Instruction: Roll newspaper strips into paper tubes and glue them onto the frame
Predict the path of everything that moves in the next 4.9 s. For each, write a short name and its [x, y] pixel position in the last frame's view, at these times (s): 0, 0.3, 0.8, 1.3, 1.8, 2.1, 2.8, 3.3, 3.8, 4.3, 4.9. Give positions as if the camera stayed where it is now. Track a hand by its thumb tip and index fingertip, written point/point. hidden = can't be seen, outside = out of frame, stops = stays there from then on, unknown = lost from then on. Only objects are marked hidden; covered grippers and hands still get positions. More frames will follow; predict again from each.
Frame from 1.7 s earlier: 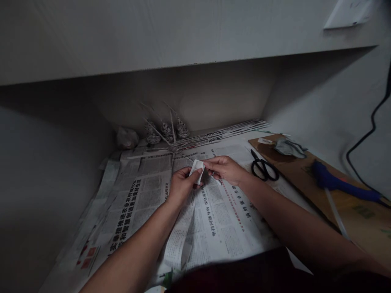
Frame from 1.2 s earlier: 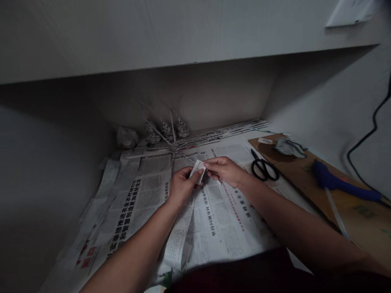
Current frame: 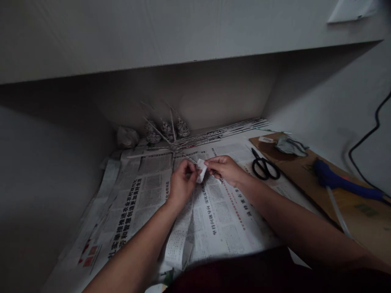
left hand: [200, 171]/[196, 170] [199, 169]/[203, 165] [197, 167]/[201, 162] [199, 169]/[203, 163] [200, 171]/[205, 166] [201, 170]/[203, 164] [200, 171]/[206, 163] [199, 171]/[206, 166] [200, 171]/[206, 166] [201, 171]/[204, 165] [199, 172]/[205, 168]

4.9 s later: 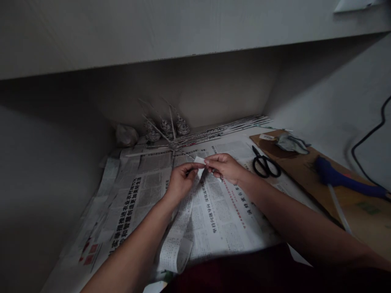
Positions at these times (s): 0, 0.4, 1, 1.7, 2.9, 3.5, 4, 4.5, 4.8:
long newspaper strip: [180, 221] [180, 222] [180, 222] [181, 221] [188, 218] [188, 215] [187, 220] [185, 216] [184, 218]
left hand: [199, 170]/[205, 166] [203, 169]/[202, 166] [202, 169]/[200, 163] [203, 170]/[202, 161] [203, 168]/[201, 162] [200, 167]/[197, 166] [202, 169]/[201, 167] [200, 167]/[200, 162] [200, 167]/[198, 162]
right hand: [204, 160]/[206, 166] [202, 161]/[204, 165] [204, 161]/[205, 166] [205, 163]/[205, 167] [204, 160]/[207, 164] [242, 138]/[242, 137] [277, 140]/[282, 137] [199, 157]/[196, 159] [203, 159]/[197, 159]

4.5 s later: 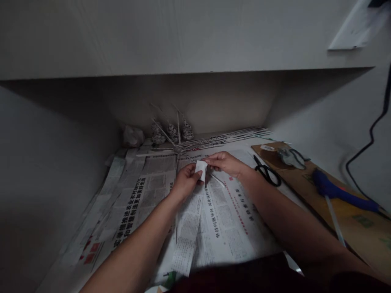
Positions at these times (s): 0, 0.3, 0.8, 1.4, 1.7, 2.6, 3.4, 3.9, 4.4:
left hand: [207, 171]/[205, 167] [206, 171]/[203, 166] [205, 171]/[200, 163] [206, 169]/[206, 172] [206, 169]/[205, 174] [205, 168]/[206, 172] [206, 168]/[206, 172] [206, 168]/[206, 173] [208, 172]/[205, 176]
right hand: [206, 161]/[202, 164] [209, 164]/[203, 164] [206, 164]/[204, 166] [204, 164]/[210, 168] [203, 166]/[200, 167] [203, 163]/[208, 167] [204, 165]/[201, 167] [204, 165]/[202, 167] [202, 163]/[208, 167]

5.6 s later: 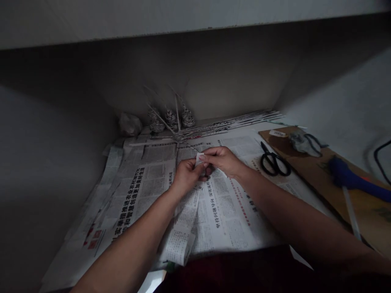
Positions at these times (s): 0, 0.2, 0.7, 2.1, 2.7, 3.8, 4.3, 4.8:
long newspaper strip: [186, 215] [186, 215] [186, 214] [186, 211] [188, 209] [187, 206] [187, 202] [187, 202]
left hand: [211, 163]/[211, 167] [213, 164]/[211, 167] [211, 164]/[212, 168] [214, 165]/[217, 170] [216, 167]/[217, 172] [210, 162]/[210, 167] [207, 160]/[206, 165] [207, 161]/[206, 165]
right hand: [201, 157]/[199, 159] [199, 157]/[204, 160] [199, 157]/[204, 159] [201, 156]/[210, 158] [205, 150]/[206, 151] [203, 155]/[206, 151] [215, 141]/[214, 143] [210, 143]/[216, 145]

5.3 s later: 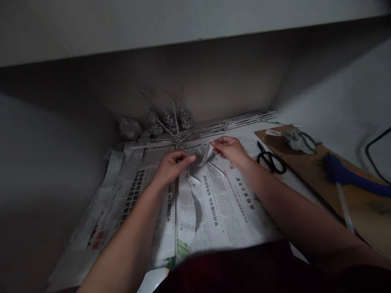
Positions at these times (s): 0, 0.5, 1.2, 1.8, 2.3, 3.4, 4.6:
left hand: [194, 157]/[193, 160] [199, 164]/[197, 165] [198, 157]/[198, 157] [195, 155]/[195, 157] [193, 153]/[193, 153] [196, 157]/[195, 157] [199, 159]/[198, 160]
right hand: [210, 142]/[214, 145] [205, 146]/[211, 150] [201, 151]/[203, 154] [198, 154]/[199, 153] [198, 153]/[197, 154] [199, 152]/[200, 155] [202, 147]/[203, 153]

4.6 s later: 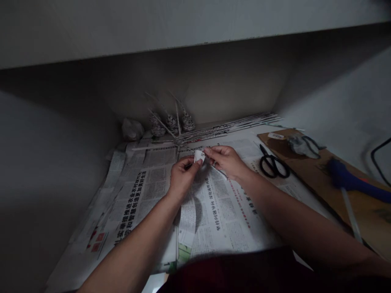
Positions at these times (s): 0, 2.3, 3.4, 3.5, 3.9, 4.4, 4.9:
right hand: [205, 149]/[205, 156] [222, 144]/[219, 149] [202, 157]/[205, 160] [201, 159]/[207, 162] [204, 158]/[203, 158] [203, 158]/[204, 161] [199, 161]/[210, 161]

